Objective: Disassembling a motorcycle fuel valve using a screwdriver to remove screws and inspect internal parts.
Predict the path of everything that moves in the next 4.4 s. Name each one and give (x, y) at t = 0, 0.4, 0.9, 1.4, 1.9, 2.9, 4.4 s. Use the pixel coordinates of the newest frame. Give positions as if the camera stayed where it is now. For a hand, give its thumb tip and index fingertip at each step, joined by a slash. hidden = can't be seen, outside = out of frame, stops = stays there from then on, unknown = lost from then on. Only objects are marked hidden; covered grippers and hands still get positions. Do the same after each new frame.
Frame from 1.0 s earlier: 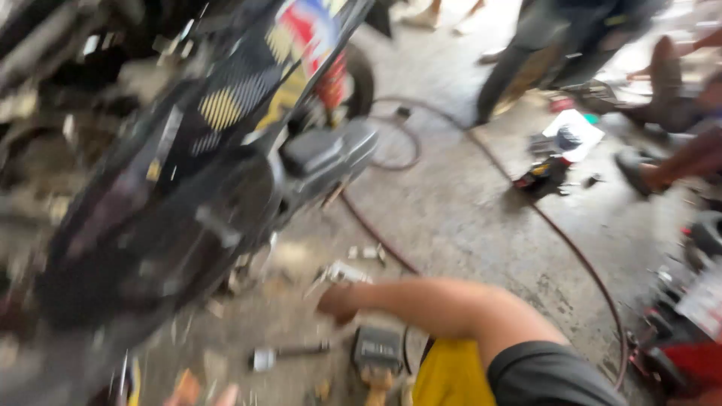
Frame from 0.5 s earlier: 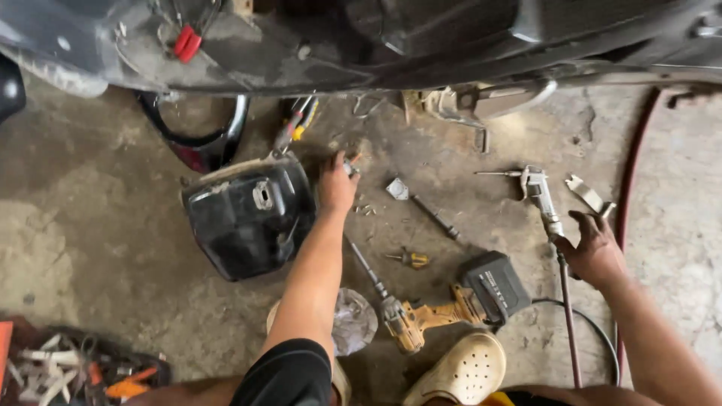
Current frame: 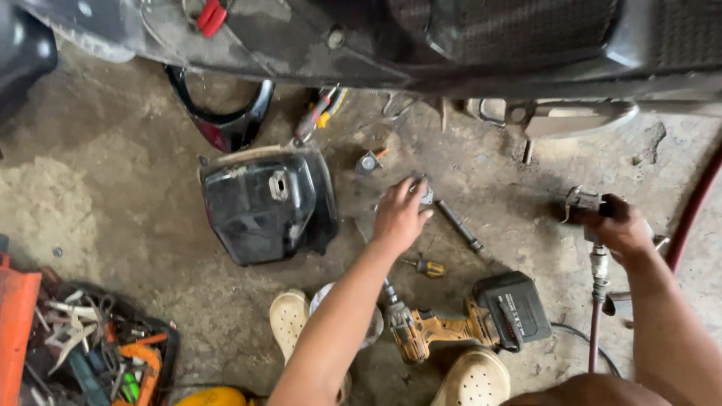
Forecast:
metal air blow gun: (589, 209) (595, 250) (585, 286) (595, 287) (621, 309) (623, 331) (666, 349)
small square silver valve cover: (423, 194) (453, 187) (497, 177) (522, 190) (518, 195) (509, 190) (527, 200)
left hand: (425, 205)/(420, 173) (440, 191)/(430, 183) (500, 183)/(506, 160) (521, 204)/(533, 175) (511, 188)/(524, 179) (501, 185)/(515, 173) (518, 195)/(534, 179)
right hand: (580, 216)/(591, 215) (574, 264)/(553, 245) (549, 274)/(558, 247) (556, 276)/(567, 248) (573, 291)/(585, 266) (570, 302)/(577, 268) (589, 310)/(600, 274)

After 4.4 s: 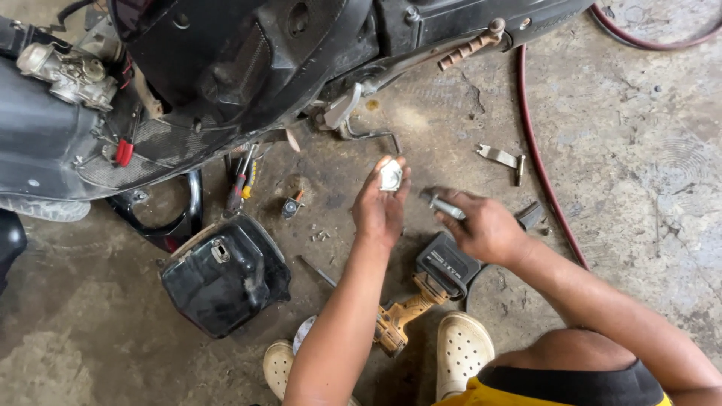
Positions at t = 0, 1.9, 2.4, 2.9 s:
left hand: (377, 174)/(384, 159) outside outside outside

